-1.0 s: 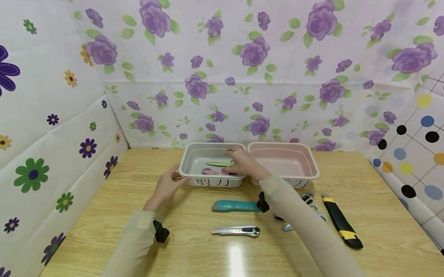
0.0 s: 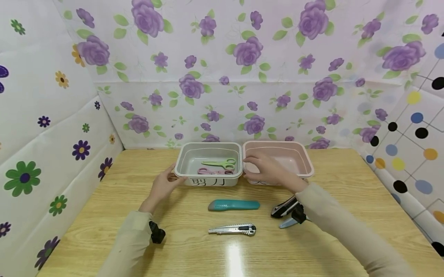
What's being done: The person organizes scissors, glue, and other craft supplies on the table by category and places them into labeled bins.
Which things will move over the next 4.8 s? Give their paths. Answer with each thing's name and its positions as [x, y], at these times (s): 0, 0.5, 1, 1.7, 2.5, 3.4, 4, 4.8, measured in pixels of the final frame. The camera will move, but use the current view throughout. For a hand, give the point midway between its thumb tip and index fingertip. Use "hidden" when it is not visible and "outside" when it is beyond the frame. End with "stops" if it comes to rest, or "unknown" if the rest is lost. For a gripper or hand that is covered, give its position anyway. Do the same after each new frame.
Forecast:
light blue scissors: [295, 220] [295, 220] [295, 220] [295, 220] [303, 217] [303, 219] [302, 218] [288, 207]
right hand: [241, 168] [260, 182] [277, 194] [300, 208] [304, 213] [304, 217] [300, 215] [284, 202]

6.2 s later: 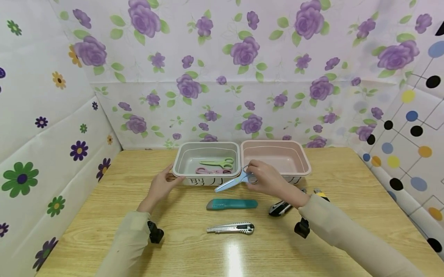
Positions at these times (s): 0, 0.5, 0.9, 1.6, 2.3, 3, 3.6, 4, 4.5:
light blue scissors: [237, 180] [232, 171] [225, 163] [220, 161] [214, 162] [209, 172] stops
right hand: [244, 178] [240, 167] [234, 161] [225, 159] [218, 162] [211, 160] [216, 163] [223, 173] [237, 190]

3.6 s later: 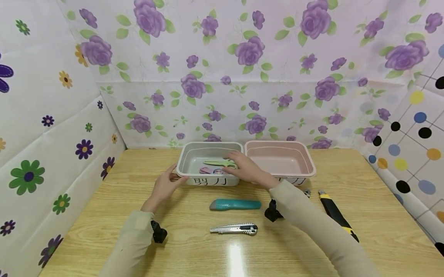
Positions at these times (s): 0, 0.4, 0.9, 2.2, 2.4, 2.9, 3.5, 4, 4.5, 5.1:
silver utility knife: [234, 229] [234, 229] [234, 229] [234, 229] [234, 228] [236, 228] [240, 221] [248, 207] [258, 194] [264, 185]
right hand: [220, 163] [227, 173] [240, 191] [240, 227] [241, 228] [242, 227] [247, 220] [255, 207] [263, 194] [268, 185]

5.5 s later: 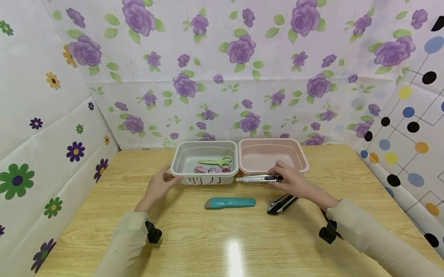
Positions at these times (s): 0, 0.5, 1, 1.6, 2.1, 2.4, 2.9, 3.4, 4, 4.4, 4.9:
silver utility knife: [260, 178] [263, 172] [267, 166] [275, 159] [274, 160] [273, 160] [272, 165] [271, 168] hidden hidden hidden
right hand: [264, 179] [267, 173] [271, 166] [278, 160] [277, 160] [275, 160] [275, 163] [275, 162] [277, 160] [285, 161] [294, 168]

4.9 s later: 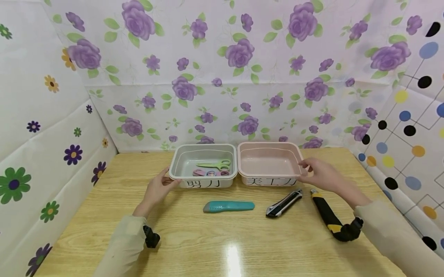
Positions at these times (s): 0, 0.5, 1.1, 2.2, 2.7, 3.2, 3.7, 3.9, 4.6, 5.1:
black and yellow utility knife: [330, 215] [330, 215] [330, 215] [329, 210] [332, 197] [332, 182] [325, 171] [319, 168] [300, 165] [291, 162]
right hand: [293, 171] [307, 186] [318, 204] [320, 202] [323, 194] [324, 181] [317, 171] [312, 168] [294, 166] [287, 163]

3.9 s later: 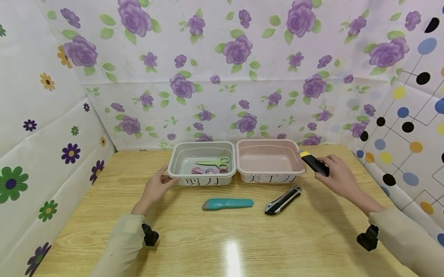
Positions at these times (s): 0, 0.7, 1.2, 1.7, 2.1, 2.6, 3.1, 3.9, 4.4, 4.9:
black and yellow utility knife: [318, 165] [298, 162] [290, 159] [281, 159] [276, 159] [272, 160] [271, 160] [269, 161] [270, 169] [270, 169]
right hand: [310, 166] [293, 163] [285, 160] [278, 159] [273, 159] [268, 159] stops

